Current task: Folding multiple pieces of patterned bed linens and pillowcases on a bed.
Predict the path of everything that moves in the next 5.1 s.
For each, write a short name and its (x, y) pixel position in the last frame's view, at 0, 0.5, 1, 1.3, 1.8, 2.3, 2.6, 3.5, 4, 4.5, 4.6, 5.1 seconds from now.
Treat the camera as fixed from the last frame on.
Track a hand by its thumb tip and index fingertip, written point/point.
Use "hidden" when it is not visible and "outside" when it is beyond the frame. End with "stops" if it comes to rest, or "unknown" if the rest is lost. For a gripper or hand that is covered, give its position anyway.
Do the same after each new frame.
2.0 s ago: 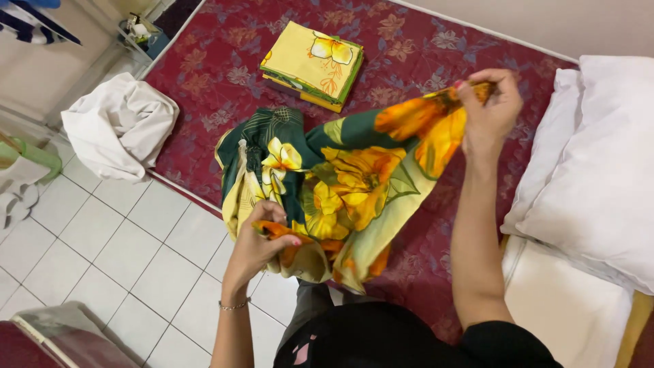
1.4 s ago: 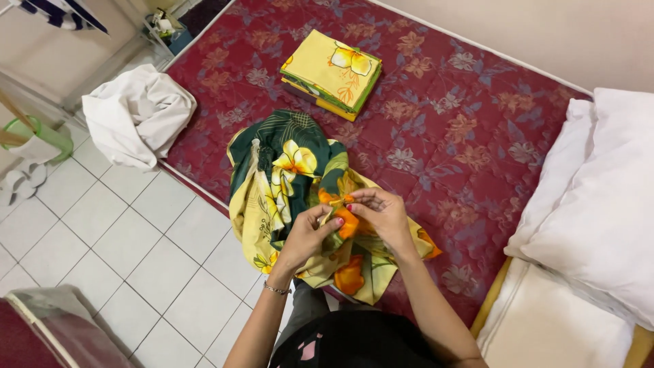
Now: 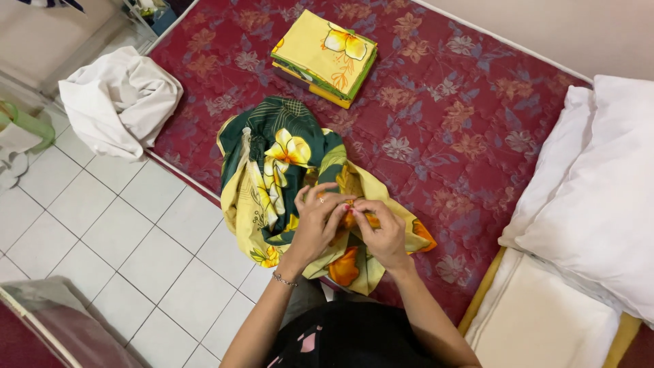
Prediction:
yellow and green floral bed sheet: (301, 194) (302, 190) (297, 156) (285, 136) (291, 149) (349, 108) (308, 116) (275, 168) (295, 198) (309, 194) (312, 192) (307, 161)
left hand: (345, 207)/(349, 196) (349, 158)/(342, 153) outside outside outside outside outside (88, 42)/(75, 22) (373, 186)/(363, 162) (364, 150)/(361, 142) (363, 139)/(363, 133) (285, 90)/(281, 83)
right hand: (356, 211)/(360, 206) (353, 194)/(358, 186) (361, 180)/(348, 172) (347, 179)/(338, 167) (323, 124)/(330, 116) outside (407, 111)/(402, 105) (391, 156)/(384, 153) (368, 175)/(364, 162) (379, 153)/(384, 136) (381, 151)/(384, 131) (430, 163)/(425, 144)

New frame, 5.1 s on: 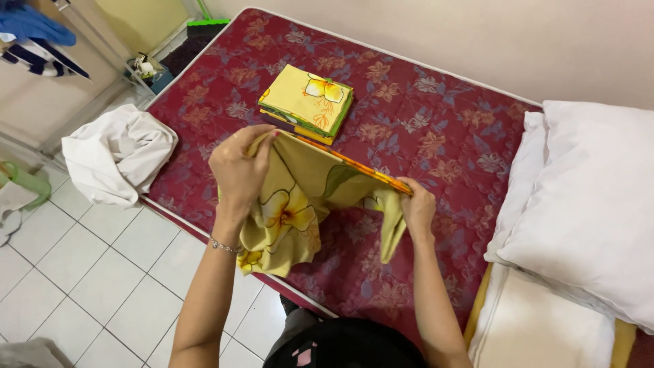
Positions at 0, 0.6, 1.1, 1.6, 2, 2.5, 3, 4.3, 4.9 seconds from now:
yellow and green floral bed sheet: (296, 194) (281, 193) (265, 206) (248, 225) (251, 236) (197, 266) outside outside outside
left hand: (276, 133)/(272, 128) (198, 126)/(195, 126) (162, 147)/(161, 148) (155, 188)/(154, 189) (227, 211)/(227, 208) (117, 300)/(120, 294) outside outside outside
right hand: (407, 194)/(401, 178) (458, 189)/(457, 181) (418, 185)/(411, 166) (369, 178)/(358, 166) (251, 236)/(230, 202) (147, 305)/(125, 296) outside (19, 174)/(20, 163) (106, 296)/(103, 298)

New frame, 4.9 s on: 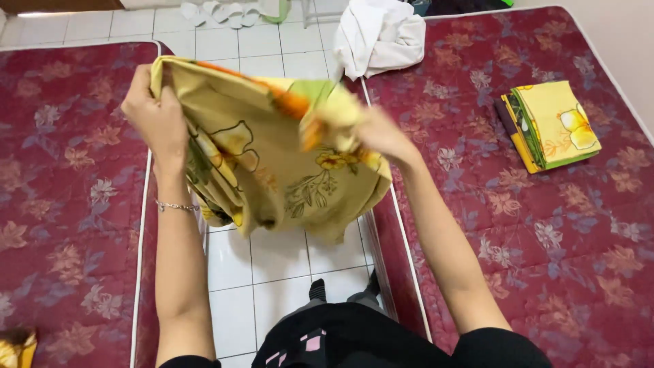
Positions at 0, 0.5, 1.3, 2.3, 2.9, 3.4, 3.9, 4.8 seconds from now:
yellow and green floral bed sheet: (281, 153) (251, 161) (263, 146) (317, 194) (374, 130) (426, 75) outside (457, 151)
left hand: (157, 78)/(162, 74) (53, 105)/(58, 103) (17, 89)/(38, 89) (326, 133)/(322, 127) (333, 99)/(327, 85) outside outside (465, 237)/(478, 236)
right hand: (364, 135)/(356, 134) (398, 85)/(381, 68) (419, 70)/(412, 64) (317, 148)/(313, 125) (464, 68)/(453, 49) outside outside (598, 219)/(598, 205)

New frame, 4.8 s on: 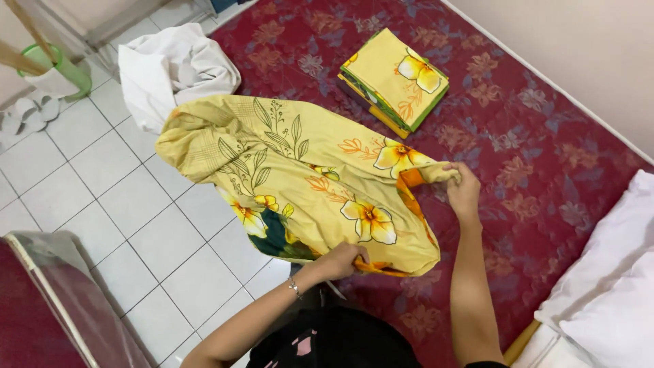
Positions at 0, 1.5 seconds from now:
yellow and green floral bed sheet: (301, 184) (275, 165)
left hand: (354, 269)/(365, 258) (385, 226)/(392, 220)
right hand: (453, 181)/(447, 168) (389, 224)/(393, 211)

